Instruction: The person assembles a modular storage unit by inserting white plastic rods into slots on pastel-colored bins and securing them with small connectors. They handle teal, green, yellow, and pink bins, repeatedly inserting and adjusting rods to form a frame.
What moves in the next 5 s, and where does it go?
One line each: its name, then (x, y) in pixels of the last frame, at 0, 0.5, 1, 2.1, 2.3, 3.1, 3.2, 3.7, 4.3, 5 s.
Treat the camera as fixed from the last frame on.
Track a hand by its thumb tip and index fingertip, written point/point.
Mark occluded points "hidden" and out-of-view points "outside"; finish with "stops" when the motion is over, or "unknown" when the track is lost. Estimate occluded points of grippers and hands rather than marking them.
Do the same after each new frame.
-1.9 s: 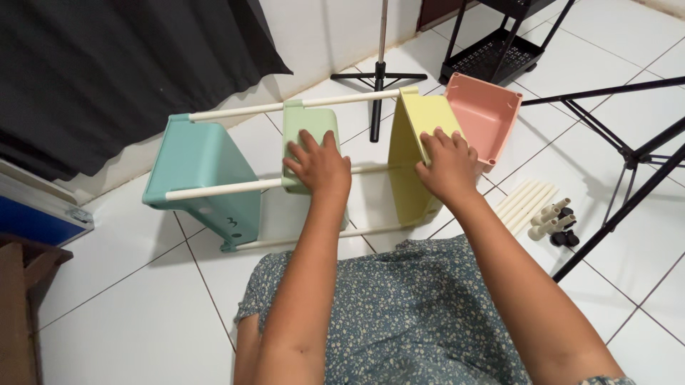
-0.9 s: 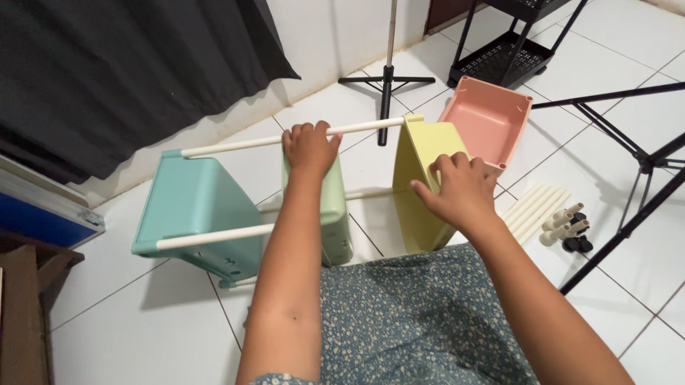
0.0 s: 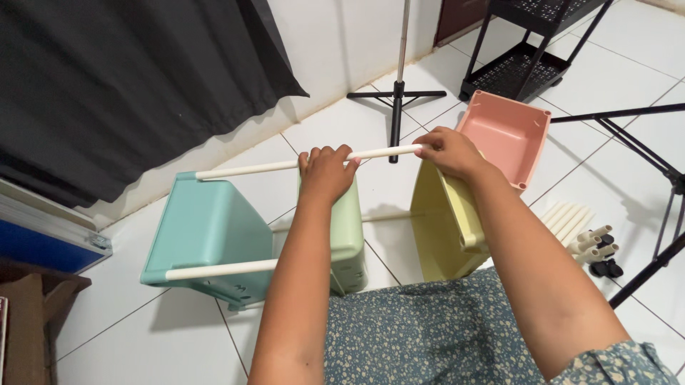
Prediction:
left hand: (357, 161)/(348, 158) (343, 160)/(339, 155) (338, 160)/(334, 156) (350, 159)/(338, 149) (350, 158)/(338, 151) (388, 153)/(379, 140) (392, 156)/(380, 142) (397, 155)/(380, 148) (386, 149)/(385, 145) (392, 159)/(382, 153)

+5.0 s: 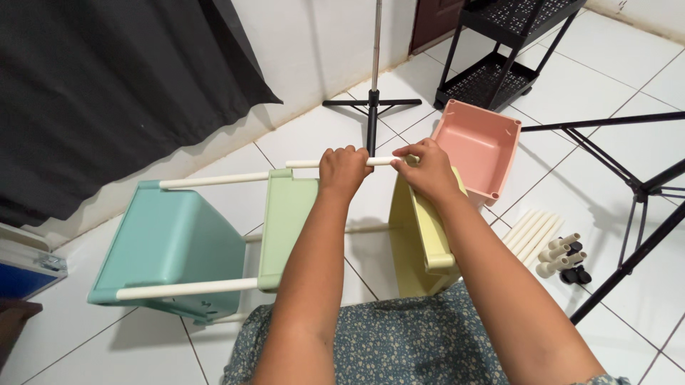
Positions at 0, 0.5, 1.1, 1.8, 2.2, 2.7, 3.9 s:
left hand: (370, 170)/(359, 165) (365, 168)/(358, 170) (384, 168)/(371, 159) (392, 169)/(361, 168) (391, 167)/(364, 161) (404, 166)/(396, 161) (399, 165)/(401, 159)
right hand: (393, 164)/(396, 153) (394, 165)/(395, 156) (396, 161)/(398, 154) (397, 160)/(398, 153) (403, 156)/(403, 153) (417, 147)/(414, 146) (415, 152)/(413, 151)

